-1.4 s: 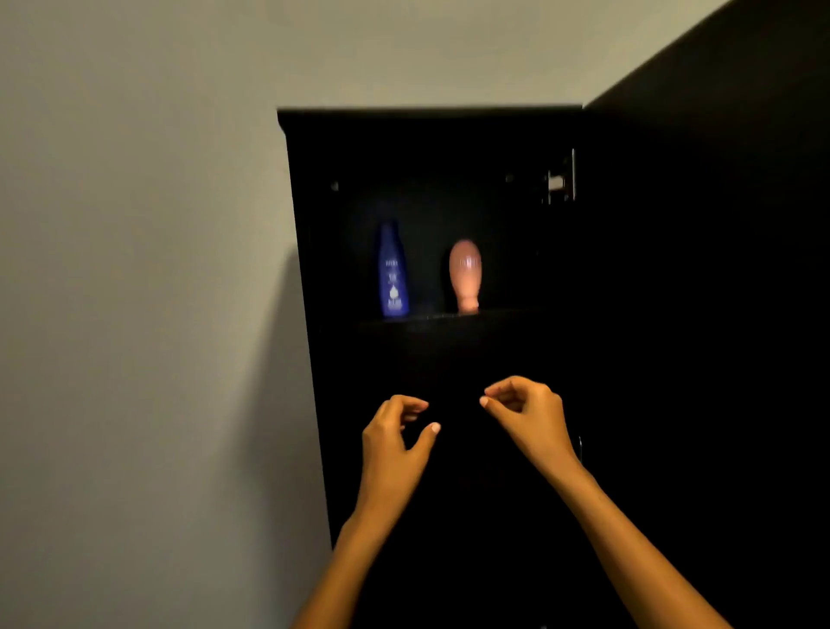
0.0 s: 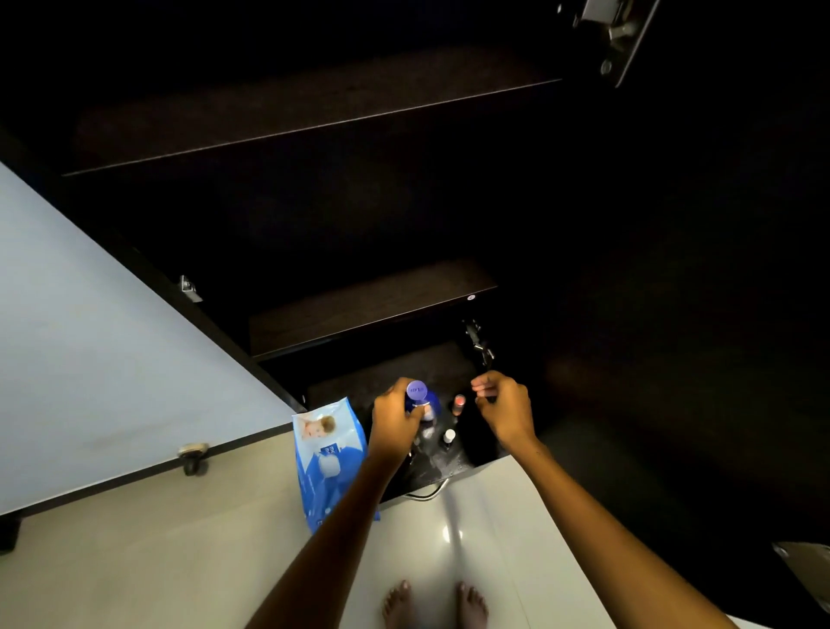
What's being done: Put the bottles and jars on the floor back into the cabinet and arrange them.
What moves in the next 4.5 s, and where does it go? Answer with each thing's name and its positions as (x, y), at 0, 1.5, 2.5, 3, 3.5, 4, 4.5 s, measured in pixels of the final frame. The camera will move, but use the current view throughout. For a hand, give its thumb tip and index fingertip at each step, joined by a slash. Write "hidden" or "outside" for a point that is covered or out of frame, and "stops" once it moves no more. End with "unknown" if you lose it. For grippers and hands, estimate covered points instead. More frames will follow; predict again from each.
blue Nivea lotion bottle with white sticker: (421, 405) (345, 328) outside outside outside stops
orange lip balm tube: (458, 407) (446, 276) (372, 2) (376, 10) (389, 18) (393, 17) (395, 24)
left hand: (422, 408)/(417, 391) (360, 289)/(321, 217) outside (239, 50)/outside (247, 79)/(206, 12) (250, 86)/(211, 19) (250, 87)/(214, 26)
right hand: (483, 403)/(472, 389) (427, 280)/(464, 193) (347, 17)/outside (353, 75)/(366, 10) (355, 72)/(380, 18) (361, 72)/(386, 23) (361, 74)/(386, 28)

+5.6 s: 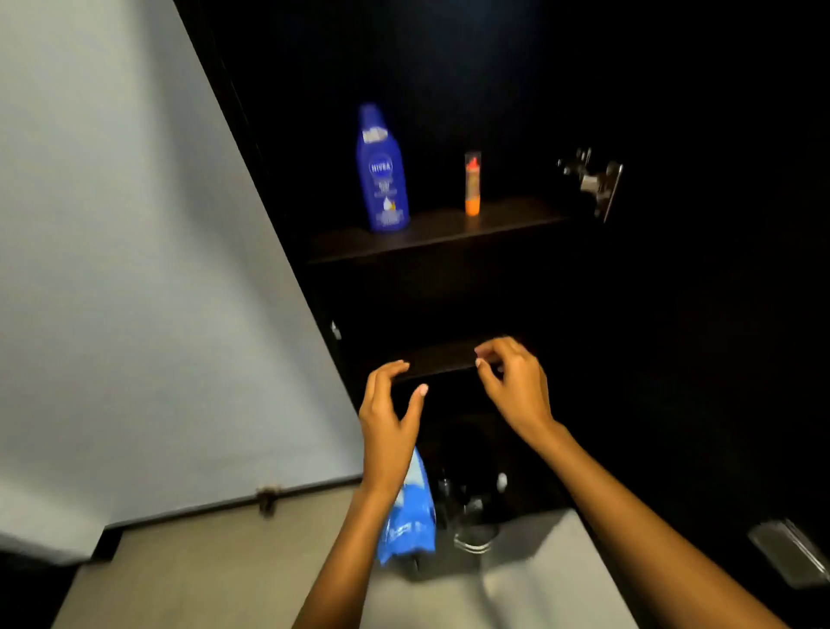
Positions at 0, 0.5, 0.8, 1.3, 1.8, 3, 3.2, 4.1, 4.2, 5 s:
black nail polish bottle with white label: (445, 486) (445, 486) (447, 481) (439, 470) (419, 413) (397, 350) stops
red nail polish bottle: hidden (466, 490) (465, 484) (462, 476) (466, 398) (441, 338) (441, 339) stops
left hand: (422, 386)/(410, 367) (442, 486)/(438, 466) (450, 475)/(449, 467) (437, 465)/(436, 457) (417, 406)/(413, 382) (402, 357)/(393, 339) (402, 361)/(396, 343) (396, 360)/(387, 345) (396, 361)/(387, 346) (397, 387)/(376, 364)
right hand: (481, 363)/(478, 356) (476, 478)/(474, 469) (462, 502)/(466, 483) (465, 474)/(462, 467) (470, 393)/(467, 374) (441, 342)/(448, 326) (441, 342)/(447, 326) (444, 352)/(445, 338) (445, 353)/(446, 338) (465, 374)/(466, 355)

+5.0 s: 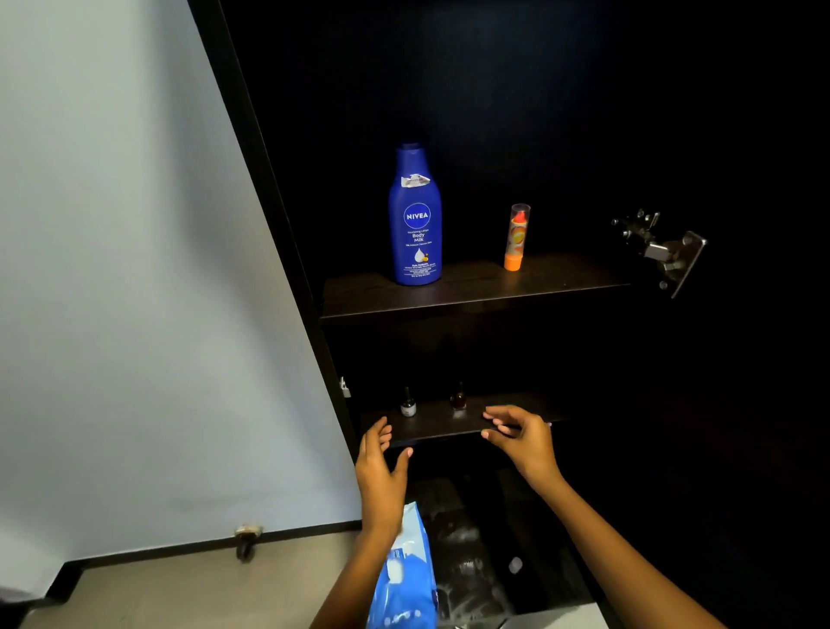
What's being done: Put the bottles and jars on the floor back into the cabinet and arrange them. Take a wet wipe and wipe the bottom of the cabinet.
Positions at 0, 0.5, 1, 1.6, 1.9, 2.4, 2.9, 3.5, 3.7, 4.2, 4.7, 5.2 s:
dark nail polish bottle with white cap: (515, 567) (516, 568) (496, 519) (522, 391) (518, 386) stops
left hand: (409, 450)/(385, 420) (495, 560)/(491, 543) (481, 554)/(479, 526) (479, 445)/(474, 411) (462, 444)/(470, 425) (466, 442)/(471, 424) (460, 445)/(470, 427) (454, 472)/(454, 459) (421, 541)/(424, 529) (376, 584)/(380, 576) (374, 575)/(378, 579) (375, 580)/(379, 583)
right hand: (485, 437)/(486, 415) (516, 567)/(514, 544) (503, 525)/(493, 509) (521, 395)/(523, 380) (514, 394)/(520, 378) (511, 398)/(513, 379) (522, 411)/(524, 378) (499, 464)/(495, 459) (469, 517)/(464, 512) (405, 559)/(399, 564) (398, 565)/(395, 558) (398, 564)/(399, 550)

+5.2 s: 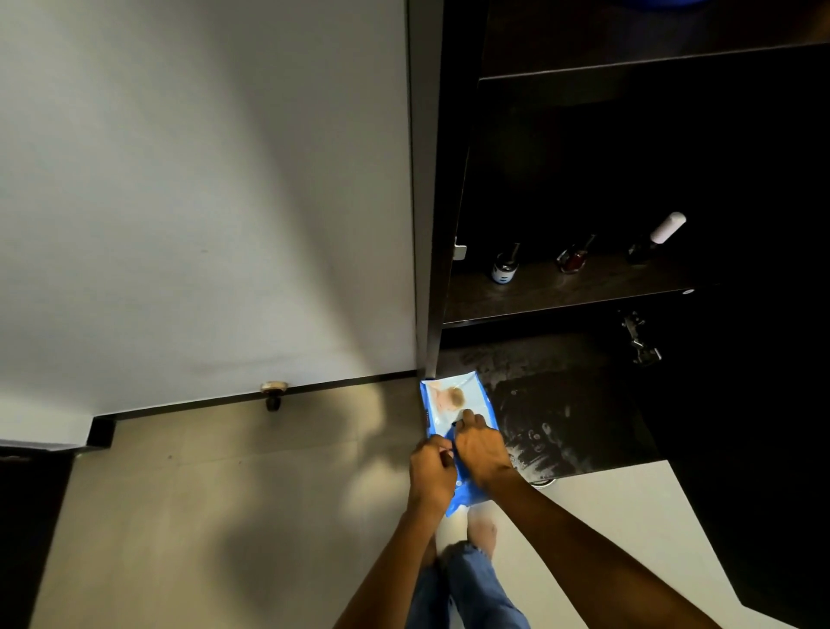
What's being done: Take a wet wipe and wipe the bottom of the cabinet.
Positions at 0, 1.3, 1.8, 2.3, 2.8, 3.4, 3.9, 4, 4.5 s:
blue wet wipes pack: (458, 438) (465, 445) (460, 442) (468, 447) (477, 451) (477, 451) (474, 443) (469, 441) (474, 447)
white wet wipe: hidden hidden hidden (457, 442) (488, 415) (520, 409) (495, 439) (490, 438) (506, 437)
left hand: (446, 450)/(451, 453) (443, 465)/(443, 453) (444, 463)/(446, 455) (454, 464)/(450, 452) (492, 430)/(479, 415) (508, 393)/(513, 402) (452, 436)/(444, 421) (447, 444)/(431, 424) (450, 439)/(442, 442)
right hand: (466, 432)/(462, 417) (475, 434)/(476, 442) (461, 430)/(462, 423) (465, 436)/(472, 442) (504, 391)/(499, 400) (518, 398)/(525, 392) (503, 434)/(497, 426) (494, 434)/(497, 435) (520, 460)/(517, 444)

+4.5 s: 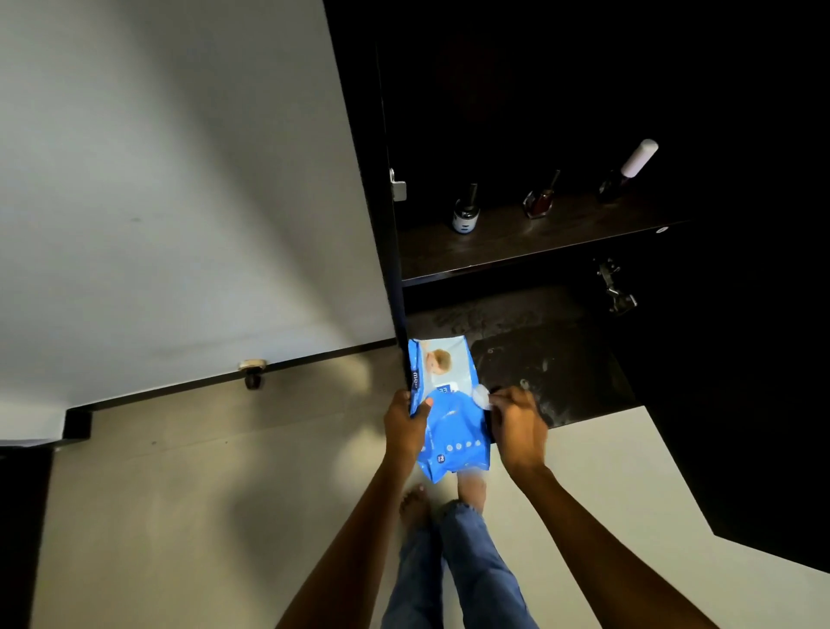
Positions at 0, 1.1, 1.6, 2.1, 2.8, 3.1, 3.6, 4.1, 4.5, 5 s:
blue wet wipes pack: (449, 409) (381, 432) (374, 433) (404, 429) (452, 413) stops
white wet wipe: (482, 397) (475, 391) (418, 368) (472, 339) (524, 363) (453, 318) (440, 316) (461, 315) (488, 291) (507, 306)
left hand: (424, 403)/(417, 406) (359, 423)/(354, 420) (357, 423)/(349, 425) (387, 421)/(379, 420) (454, 421)/(440, 379) (463, 465)/(462, 404) (466, 433)/(470, 381) (460, 411)/(466, 371) (457, 378)/(458, 359) (482, 358)/(482, 354)
right hand: (496, 418)/(494, 402) (452, 421)/(460, 387) (413, 394)/(409, 363) (455, 362)/(460, 336) (500, 379)/(505, 350) (444, 334)/(440, 310) (432, 322)/(423, 304) (455, 329)/(454, 305) (477, 311)/(475, 290) (512, 319)/(507, 294)

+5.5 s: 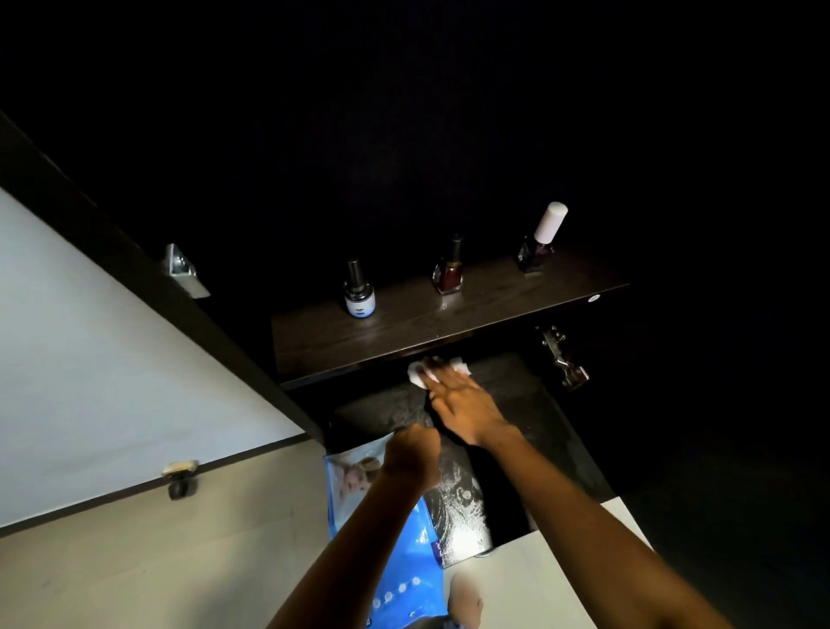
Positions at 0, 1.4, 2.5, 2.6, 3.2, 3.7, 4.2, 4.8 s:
white wet wipe: (437, 372) (552, 478) (557, 429) (577, 464) (536, 398) (551, 489) (519, 450) (589, 489)
left hand: (433, 460)/(427, 438) (448, 469)/(453, 460) (491, 481)/(494, 472) (493, 483)/(492, 475) (486, 476)/(490, 476) (489, 468)/(490, 463) (482, 461)/(491, 453) (517, 505)/(513, 496)
right hand: (434, 389)/(423, 359) (531, 507)/(537, 469) (539, 456)/(557, 426) (545, 478)/(564, 451) (518, 426)/(537, 391) (527, 518)/(528, 478) (503, 481)/(497, 446) (593, 516)/(592, 481)

